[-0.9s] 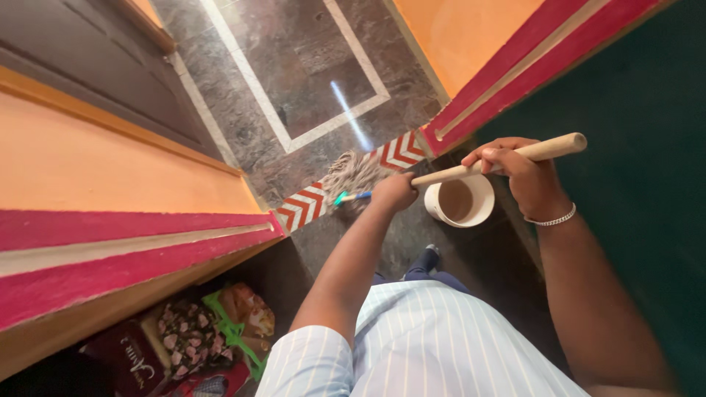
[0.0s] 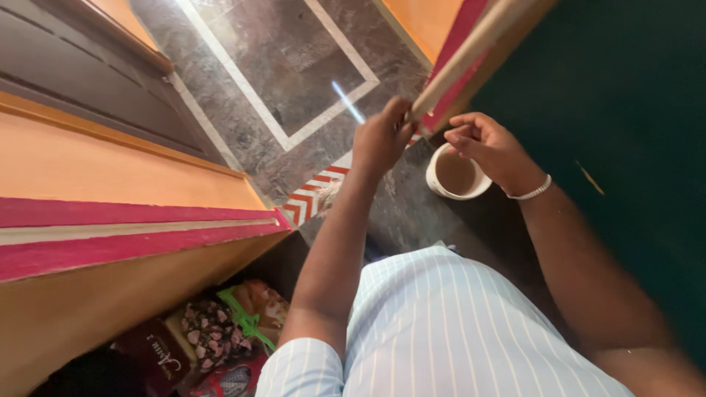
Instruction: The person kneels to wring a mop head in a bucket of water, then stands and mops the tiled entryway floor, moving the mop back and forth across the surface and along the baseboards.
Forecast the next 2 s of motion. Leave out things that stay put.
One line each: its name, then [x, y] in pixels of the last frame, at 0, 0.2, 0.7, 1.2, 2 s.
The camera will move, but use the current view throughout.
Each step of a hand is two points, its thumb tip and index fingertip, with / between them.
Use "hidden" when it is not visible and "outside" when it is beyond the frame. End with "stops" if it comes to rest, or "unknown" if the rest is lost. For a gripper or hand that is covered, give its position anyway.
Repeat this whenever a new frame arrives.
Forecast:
string mop with wooden handle: [417, 111] [478, 96] [526, 133] [564, 163] [565, 144]
left hand: [415, 122]/[408, 106] [490, 84]/[488, 57] unknown
right hand: [452, 137]/[449, 123] [479, 149]/[486, 113] [627, 100]/[629, 106] [613, 114]/[619, 104] [535, 145]/[535, 140]

